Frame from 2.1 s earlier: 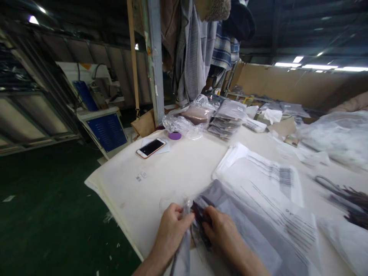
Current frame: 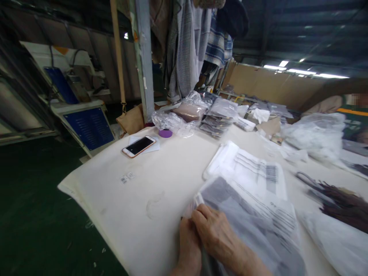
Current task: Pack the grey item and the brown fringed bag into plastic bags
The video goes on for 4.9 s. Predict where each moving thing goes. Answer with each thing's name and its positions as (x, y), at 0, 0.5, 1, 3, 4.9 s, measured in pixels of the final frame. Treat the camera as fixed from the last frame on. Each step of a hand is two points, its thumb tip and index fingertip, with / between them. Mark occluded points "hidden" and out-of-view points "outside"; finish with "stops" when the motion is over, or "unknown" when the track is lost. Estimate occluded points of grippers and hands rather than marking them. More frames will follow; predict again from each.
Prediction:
dark grey pouch with strap and tag: (241, 234) (245, 244) (244, 247) (253, 246) hidden
translucent plastic bag: (244, 232) (246, 247) (241, 250) (249, 251) (261, 264)

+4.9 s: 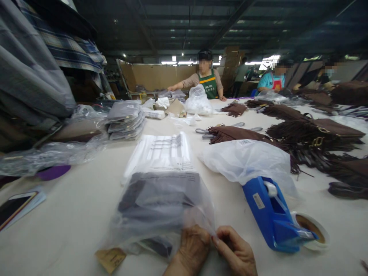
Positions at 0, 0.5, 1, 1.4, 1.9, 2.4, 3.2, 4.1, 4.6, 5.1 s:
dark grey pouch with strap and tag: hidden (161, 211) (162, 208) (155, 207) (157, 206) (160, 212) (157, 215) (163, 210) (158, 205) (152, 208)
translucent plastic bag: (162, 213) (167, 218) (168, 208) (157, 209) (160, 207) (165, 212) (162, 220) (165, 217) (161, 211) (157, 215)

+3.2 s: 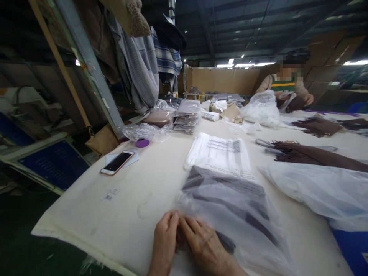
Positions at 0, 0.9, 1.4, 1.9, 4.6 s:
dark grey pouch with strap and tag: (225, 209) (227, 207) (224, 200) (222, 200) (226, 206)
translucent plastic bag: (231, 216) (229, 215) (228, 207) (227, 209) (230, 208)
left hand: (177, 213)/(180, 222) (170, 215)/(175, 209) (171, 211)/(174, 202) (173, 205)/(178, 201) (193, 219)/(192, 209)
right hand: (187, 234)/(176, 220) (195, 221)/(186, 215) (198, 210)/(186, 202) (198, 205)/(184, 198) (209, 219)/(195, 206)

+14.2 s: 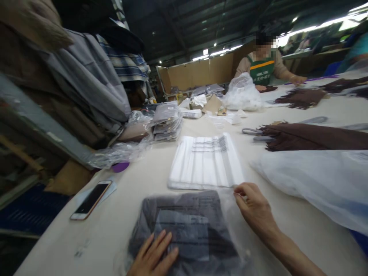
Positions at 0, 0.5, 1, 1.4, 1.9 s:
dark grey pouch with strap and tag: (184, 234) (175, 239) (185, 234) (192, 237) (188, 245)
translucent plastic bag: (190, 235) (188, 238) (189, 235) (196, 245) (192, 258)
left hand: (161, 265)/(174, 249) (147, 194)/(146, 199) (147, 196)/(147, 202) (149, 199)/(152, 202) (153, 217)/(153, 200)
right hand: (235, 194)/(235, 194) (176, 225)/(170, 229) (138, 231)/(134, 232) (157, 224)/(154, 215) (178, 226)/(174, 208)

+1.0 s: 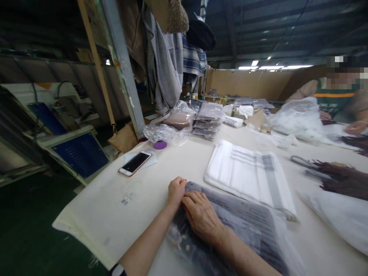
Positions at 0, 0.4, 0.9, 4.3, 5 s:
dark grey pouch with strap and tag: (224, 230) (230, 237) (227, 242) hidden (227, 225)
translucent plastic bag: (230, 234) (233, 246) (231, 256) hidden (227, 227)
left hand: (184, 180)/(183, 185) (187, 183)/(187, 187) (194, 201)/(194, 186) unknown
right hand: (184, 206)/(179, 206) (198, 209)/(195, 199) (218, 220)/(215, 202) unknown

